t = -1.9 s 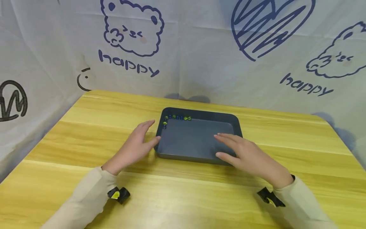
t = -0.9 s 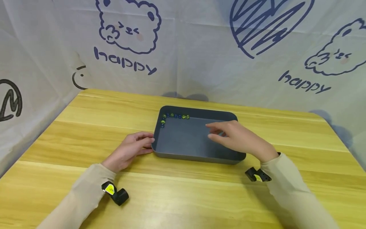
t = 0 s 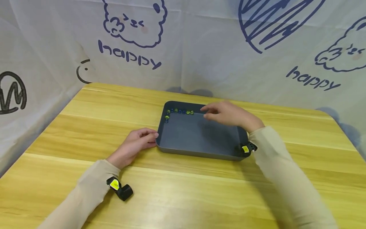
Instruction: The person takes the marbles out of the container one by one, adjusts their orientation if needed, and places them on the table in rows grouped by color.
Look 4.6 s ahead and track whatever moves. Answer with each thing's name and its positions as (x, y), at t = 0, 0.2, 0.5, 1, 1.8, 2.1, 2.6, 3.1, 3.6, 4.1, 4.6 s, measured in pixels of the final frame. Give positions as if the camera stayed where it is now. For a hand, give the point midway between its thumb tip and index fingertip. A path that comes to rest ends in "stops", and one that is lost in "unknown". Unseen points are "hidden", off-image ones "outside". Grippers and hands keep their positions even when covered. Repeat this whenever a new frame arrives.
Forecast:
blue glass marble: (166, 121) (166, 121) (166, 121) (166, 121) (166, 121) (166, 121) (166, 121) (166, 123) (168, 117) stops
right hand: (199, 114) (197, 111) (190, 108) (179, 112) (171, 117) (170, 119) (167, 121) (167, 122) (167, 117) (167, 115) (170, 117)

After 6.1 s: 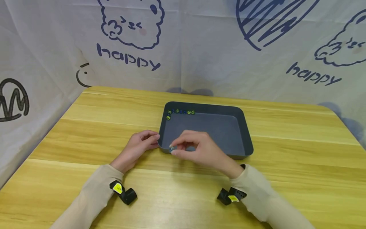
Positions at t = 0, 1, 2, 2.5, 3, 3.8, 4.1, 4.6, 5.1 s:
blue glass marble: (172, 148) (165, 168) (161, 170) stops
right hand: (171, 149) (165, 167) (161, 169) (162, 169) (162, 169) (163, 169) (165, 168) (171, 153) (186, 125)

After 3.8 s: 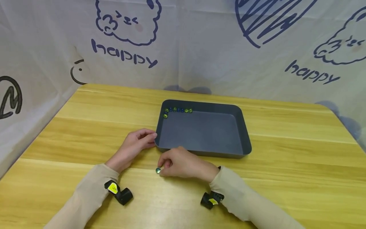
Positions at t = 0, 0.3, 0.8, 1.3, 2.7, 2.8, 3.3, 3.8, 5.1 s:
blue glass marble: (166, 113) (166, 113) (166, 113) (166, 113) (166, 113) (166, 113) (166, 115) (166, 112) (179, 101)
right hand: (160, 168) (162, 167) (168, 153) (184, 124) (167, 113) (166, 113) (165, 115) (166, 112) (177, 104)

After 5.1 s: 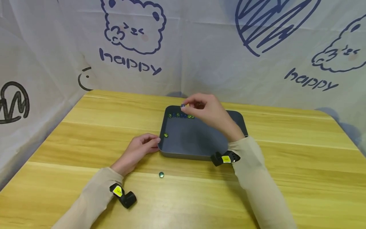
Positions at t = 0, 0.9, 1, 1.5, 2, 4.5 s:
blue glass marble: (183, 106) (193, 129) (193, 130) (188, 144) (179, 156) hidden
right hand: (181, 108) (191, 130) (191, 133) (186, 145) (176, 158) unknown

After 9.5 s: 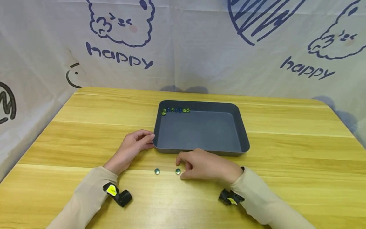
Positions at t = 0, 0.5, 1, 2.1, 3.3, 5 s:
blue glass marble: (180, 110) (180, 110) (180, 110) (179, 111) (188, 131) (195, 175)
right hand: (178, 169) (189, 146) (187, 111) (180, 111) (188, 134) (194, 172)

